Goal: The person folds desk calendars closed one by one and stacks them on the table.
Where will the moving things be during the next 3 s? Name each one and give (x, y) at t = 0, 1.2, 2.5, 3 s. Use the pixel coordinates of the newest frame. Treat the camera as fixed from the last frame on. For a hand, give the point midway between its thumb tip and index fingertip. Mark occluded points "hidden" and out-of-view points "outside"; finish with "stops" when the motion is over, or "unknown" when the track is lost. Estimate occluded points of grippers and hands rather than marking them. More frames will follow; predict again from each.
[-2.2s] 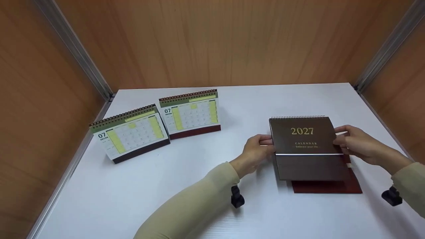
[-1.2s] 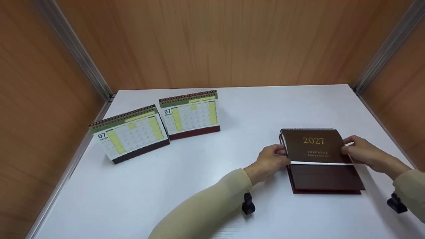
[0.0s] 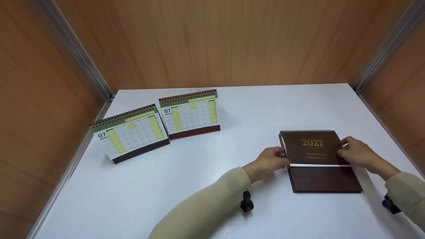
left hand: (287, 157) (231, 131) (173, 123) unknown
right hand: (338, 147) (331, 125) (254, 98) unknown

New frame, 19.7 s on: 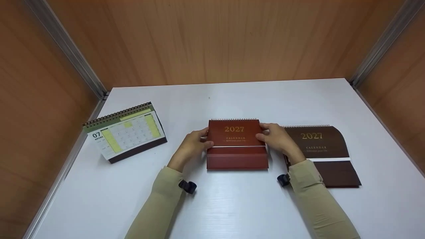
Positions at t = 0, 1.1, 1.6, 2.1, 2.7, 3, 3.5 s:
left hand: (209, 134) (208, 136) (209, 133) (208, 129) (205, 118) (204, 111) unknown
right hand: (256, 129) (255, 130) (255, 127) (256, 125) (260, 116) (259, 108) unknown

